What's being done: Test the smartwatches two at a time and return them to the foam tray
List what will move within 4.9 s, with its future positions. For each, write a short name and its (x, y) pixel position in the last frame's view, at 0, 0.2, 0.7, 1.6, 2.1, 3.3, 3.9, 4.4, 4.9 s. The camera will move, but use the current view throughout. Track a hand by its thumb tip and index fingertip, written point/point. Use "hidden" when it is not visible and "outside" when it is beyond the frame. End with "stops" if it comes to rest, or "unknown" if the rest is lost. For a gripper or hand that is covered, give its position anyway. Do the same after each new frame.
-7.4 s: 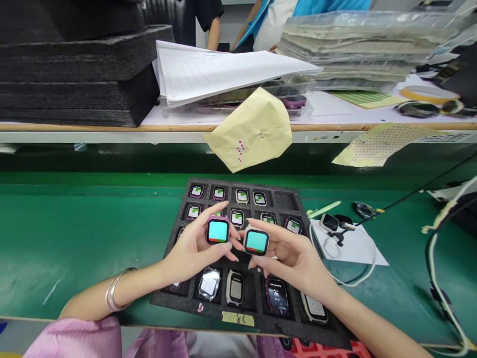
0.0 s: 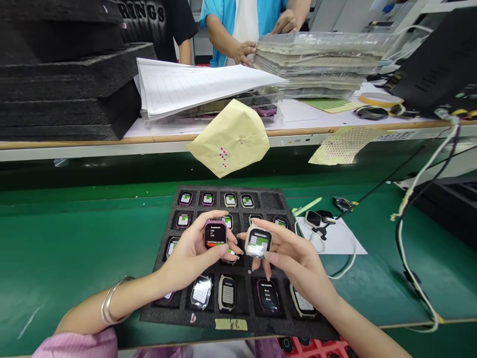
purple smartwatch: (215, 235) (215, 236) (216, 239) (260, 252) (259, 251) (259, 251) hidden hidden hidden
silver smartwatch: (258, 243) (261, 245) (260, 244) (287, 254) (268, 214) stops
purple smartwatch: (168, 294) (168, 294) (168, 294) (168, 294) (168, 294) (173, 255) (189, 221) (200, 235) (200, 232)
silver smartwatch: (201, 291) (201, 291) (201, 291) (201, 291) (201, 291) (207, 255) (236, 219) (231, 228) (235, 233)
black foam tray: (229, 254) (229, 254) (229, 254) (229, 254) (231, 249) (222, 221) stops
left hand: (231, 246)/(229, 212) (229, 245)/(230, 218) (228, 251)/(229, 220) (264, 263)/(268, 241) (222, 246)/(232, 228) (175, 266)/(185, 248) (200, 236)/(203, 211) (205, 247)/(212, 221) (205, 233)/(213, 221)
right hand: (264, 248)/(253, 219) (266, 239)/(254, 223) (260, 255)/(254, 222) (289, 260)/(280, 242) (270, 313)/(259, 289) (211, 262)/(203, 249) (236, 232)/(234, 211) (231, 242)/(233, 214) (242, 223)/(234, 219)

